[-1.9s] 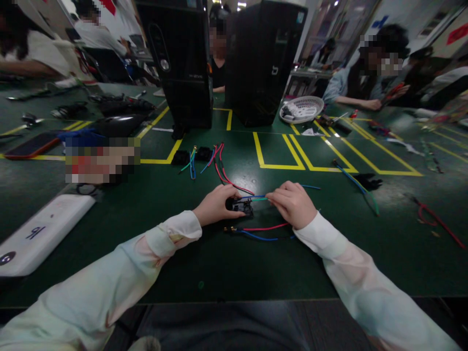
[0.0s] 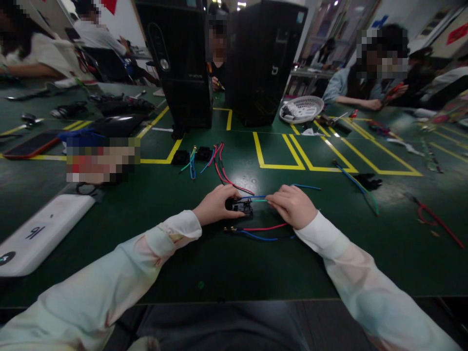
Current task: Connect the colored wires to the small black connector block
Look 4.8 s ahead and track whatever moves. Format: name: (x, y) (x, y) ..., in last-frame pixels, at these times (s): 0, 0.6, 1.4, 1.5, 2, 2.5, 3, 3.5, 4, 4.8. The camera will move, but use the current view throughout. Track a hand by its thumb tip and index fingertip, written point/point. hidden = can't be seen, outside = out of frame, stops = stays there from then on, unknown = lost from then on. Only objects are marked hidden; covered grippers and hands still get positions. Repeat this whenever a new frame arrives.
green wire: (263, 200) (262, 201) (262, 199) (262, 200) (265, 201) (267, 199) (267, 202) (268, 199) (265, 201) (261, 222)
right hand: (270, 202)/(265, 201) (270, 202)/(265, 200) (270, 201)/(266, 200) (270, 201)/(266, 200) (269, 207)/(268, 202) (277, 200)/(273, 202) (275, 204)/(271, 205) (279, 199)/(275, 200) (276, 203)/(270, 204) (266, 222)/(263, 224)

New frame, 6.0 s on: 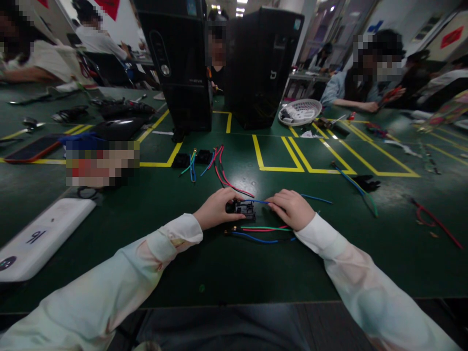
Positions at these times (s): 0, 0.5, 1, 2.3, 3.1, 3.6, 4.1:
right hand: (269, 204)/(266, 205) (266, 206)/(262, 208) (267, 203)/(262, 203) (259, 204)/(258, 207) stops

